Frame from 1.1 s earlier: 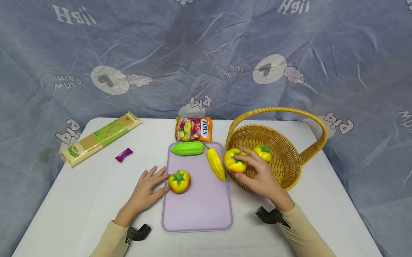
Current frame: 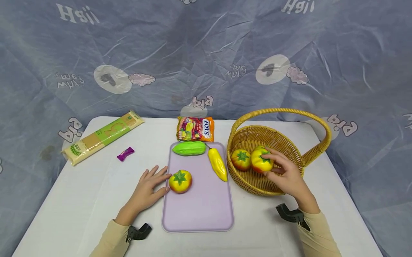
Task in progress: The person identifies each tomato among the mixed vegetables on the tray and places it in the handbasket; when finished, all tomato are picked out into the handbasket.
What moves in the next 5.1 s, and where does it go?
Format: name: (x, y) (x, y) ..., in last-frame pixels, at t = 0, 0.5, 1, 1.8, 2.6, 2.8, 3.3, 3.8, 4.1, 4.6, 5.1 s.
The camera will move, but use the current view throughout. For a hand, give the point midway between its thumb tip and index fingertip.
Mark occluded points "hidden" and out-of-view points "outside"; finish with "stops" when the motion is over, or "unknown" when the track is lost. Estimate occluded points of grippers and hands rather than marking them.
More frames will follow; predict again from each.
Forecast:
yellow toy tomato: (261, 161) (262, 165) (261, 170) (256, 172) (246, 170) stops
right hand: (269, 165) (269, 169) (267, 174) (262, 177) (252, 174) (252, 173) (252, 171) (253, 171) (254, 171) (255, 170) (257, 168)

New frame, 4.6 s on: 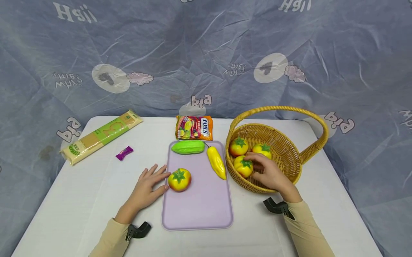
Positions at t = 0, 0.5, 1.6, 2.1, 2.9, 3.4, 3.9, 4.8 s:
right hand: (254, 168) (256, 166) (234, 166) (208, 176) (189, 178) (186, 181) (182, 184) (184, 184)

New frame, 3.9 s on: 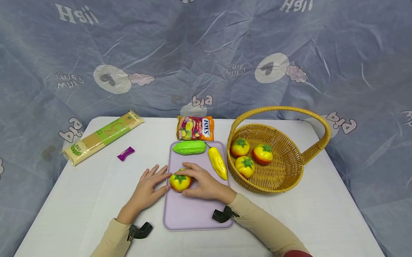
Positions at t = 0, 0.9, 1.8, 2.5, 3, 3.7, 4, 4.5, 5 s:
yellow-red toy tomato: (181, 181) (182, 181) (182, 181) (183, 180) (184, 179) (192, 176) (198, 175) (223, 168) (251, 164)
right hand: (184, 184) (185, 184) (186, 184) (186, 183) (188, 182) (197, 179) (204, 180) (229, 173) (256, 167)

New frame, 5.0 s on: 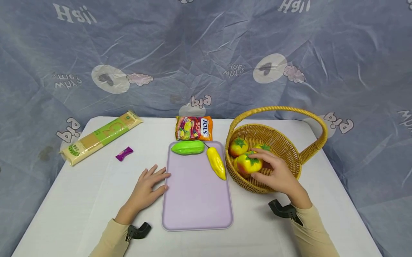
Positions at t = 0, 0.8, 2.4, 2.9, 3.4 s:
yellow-red toy tomato: (250, 163) (263, 165) (264, 168) (264, 168) hidden
right hand: (255, 167) (267, 168) stops

